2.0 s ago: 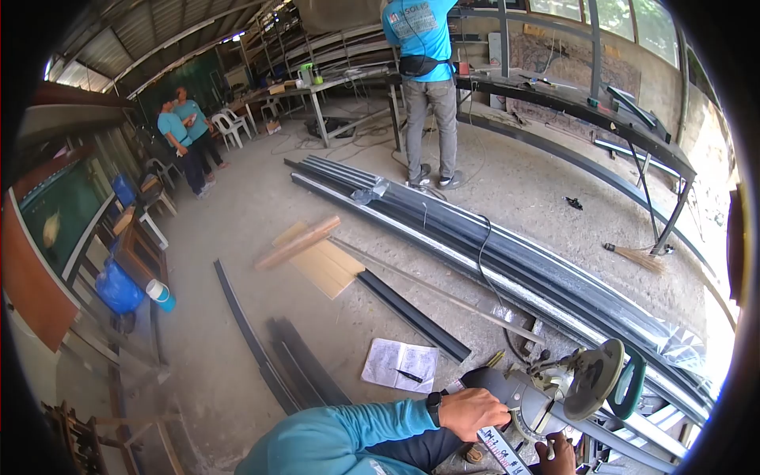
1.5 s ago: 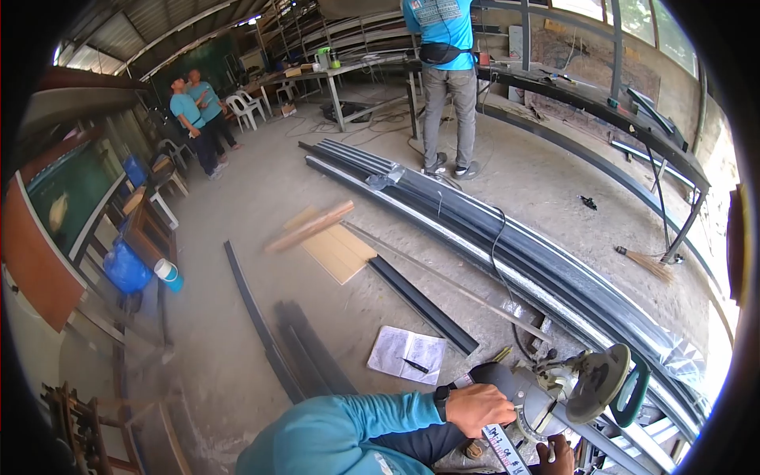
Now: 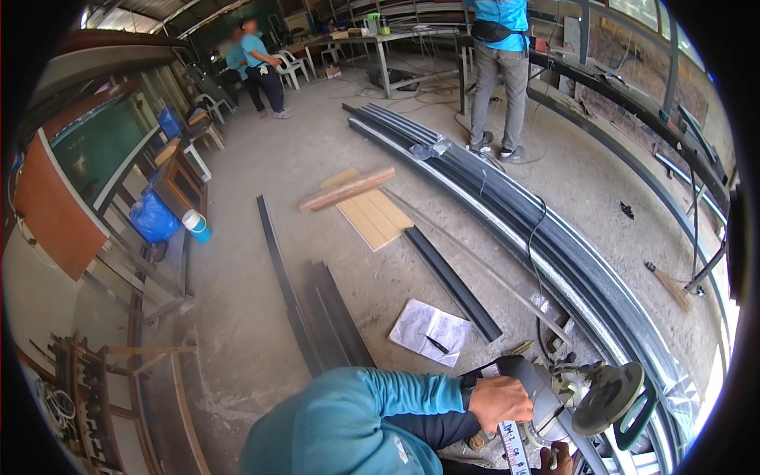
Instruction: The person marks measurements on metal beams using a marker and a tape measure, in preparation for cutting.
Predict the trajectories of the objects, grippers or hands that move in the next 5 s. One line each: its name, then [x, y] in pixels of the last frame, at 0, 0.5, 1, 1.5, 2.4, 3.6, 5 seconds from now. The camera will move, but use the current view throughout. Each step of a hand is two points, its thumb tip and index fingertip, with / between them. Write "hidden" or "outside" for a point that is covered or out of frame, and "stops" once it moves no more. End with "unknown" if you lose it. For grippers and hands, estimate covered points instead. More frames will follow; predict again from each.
short aluminum profile with handwritten label: [506, 425] [507, 426] [505, 426] [506, 426] [513, 425] [522, 441] hidden
left hand: [506, 429]/[511, 416] [503, 429]/[511, 416] [504, 428]/[512, 416] [504, 429]/[512, 416] [515, 447]/[548, 411] [521, 454]/[526, 440] unknown
right hand: [546, 461]/[556, 445] [543, 462]/[553, 445] [548, 455]/[552, 445] [547, 458]/[554, 446] [560, 456]/[565, 450] [537, 454]/[534, 456] unknown

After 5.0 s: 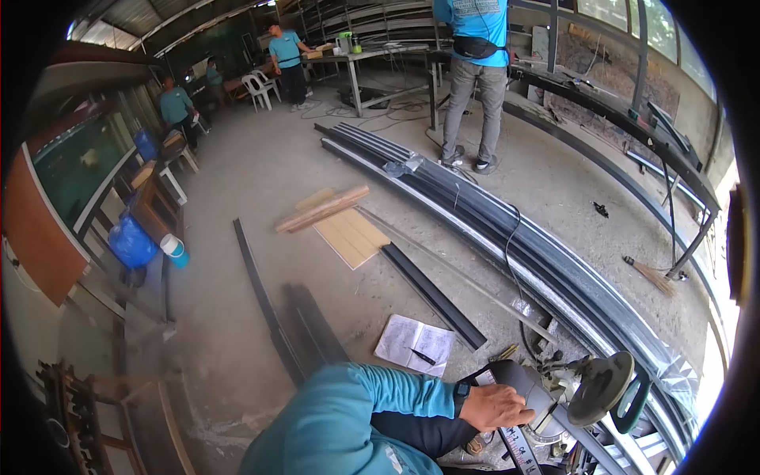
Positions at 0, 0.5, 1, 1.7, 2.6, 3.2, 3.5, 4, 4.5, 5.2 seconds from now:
marker pen: hidden hidden hidden [575, 453] [570, 461] [569, 457] [569, 455] [569, 452] outside outside

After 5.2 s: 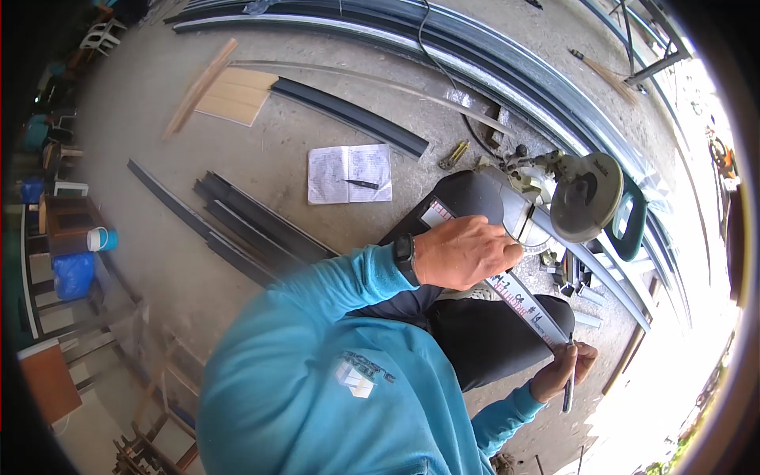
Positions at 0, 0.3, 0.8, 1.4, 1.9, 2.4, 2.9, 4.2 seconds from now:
short aluminum profile with handwritten label: [499, 280] [500, 279] [512, 286] [511, 283] [520, 296] [517, 296] [523, 297] [529, 311]
marker pen: [570, 374] [561, 373] [565, 374] [564, 367] [563, 371] [564, 372] [576, 376] [575, 411]
left hand: [496, 264]/[505, 256] [497, 262]/[502, 256] [491, 272]/[508, 262] [473, 279]/[491, 239] [474, 263]/[493, 250] [473, 259]/[491, 251] [481, 298]/[496, 254] [491, 321]/[534, 289]
right hand: [577, 348]/[576, 349] [571, 342]/[568, 345] [575, 343]/[568, 352] [570, 332]/[566, 345] [566, 335]/[560, 353] [565, 333]/[561, 350] [580, 343]/[571, 354] [587, 411]/[597, 383]

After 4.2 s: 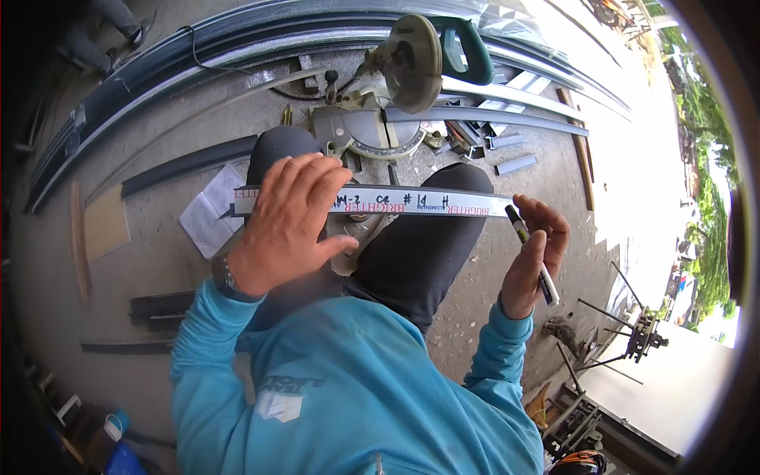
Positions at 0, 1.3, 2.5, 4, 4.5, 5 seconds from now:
short aluminum profile with handwritten label: [374, 201] [164, 133] [174, 215] [154, 223] stops
marker pen: [533, 255] [558, 168] [460, 160] [392, 115] hidden hidden
long dark aluminum profile with printed film: [188, 163] [188, 163] [188, 163] [188, 151] [129, 88] [122, 124]
left hand: [351, 239]/[350, 178] [180, 185]/[152, 176] [178, 203]/[181, 222] [219, 137]/[217, 111] [91, 114]/[61, 121] [79, 148]/[55, 160]
right hand: [547, 245]/[535, 208] [522, 134]/[553, 110] [442, 154]/[446, 135] [367, 112]/[374, 103] [283, 113]/[282, 93] [280, 131]/[281, 107]

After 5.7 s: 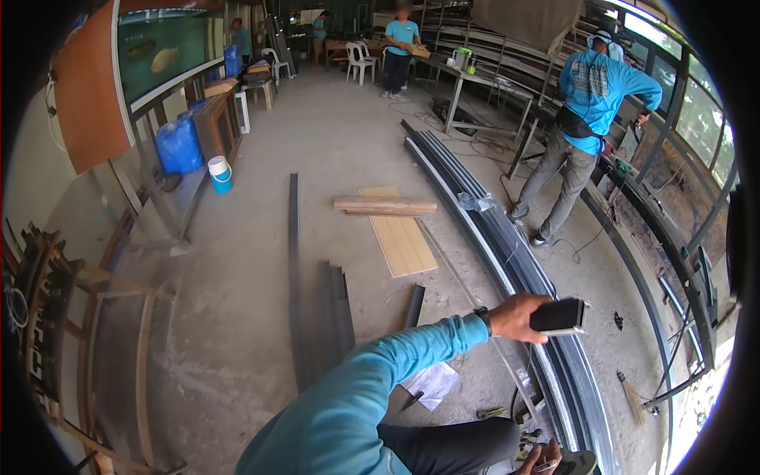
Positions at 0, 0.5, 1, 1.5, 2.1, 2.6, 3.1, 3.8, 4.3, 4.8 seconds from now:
marker pen: [546, 464] outside outside outside outside outside outside hidden outside outside
long dark aluminum profile with printed film: [549, 317] [542, 448] outside outside outside [575, 473] outside outside outside [504, 474]
left hand: [540, 341]/[552, 310] [572, 456]/[599, 423] outside outside/[533, 471] outside/[521, 474] outside [584, 462]/outside outside outside outside
right hand: [540, 447]/[551, 440] [560, 458]/[566, 453] unknown

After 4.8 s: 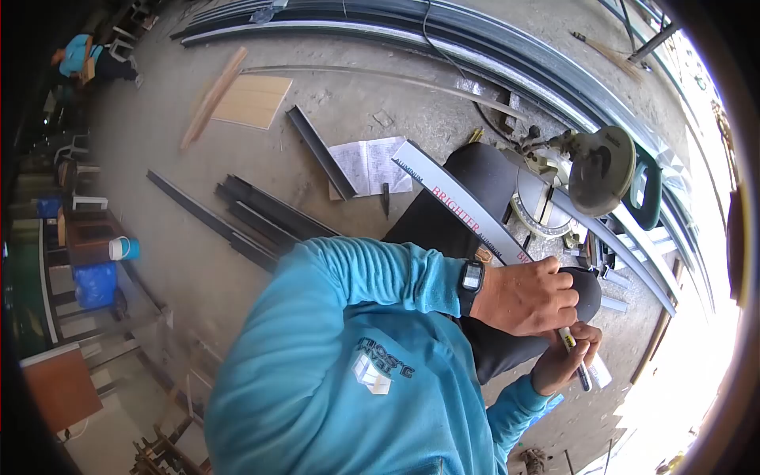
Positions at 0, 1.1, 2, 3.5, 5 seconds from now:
marker pen: [574, 354] [594, 344] [572, 322] stops
long dark aluminum profile with printed film: [501, 247] [501, 237] [536, 259] stops
left hand: [545, 339]/[562, 314] [531, 253]/[531, 244] [532, 251]/[536, 248] [529, 251]/[532, 250] [493, 241]/[517, 227]
right hand: [590, 341]/[580, 331] [604, 316]/[605, 309] [566, 284]/[567, 300] [553, 279]/[555, 296] [561, 279]/[561, 297]

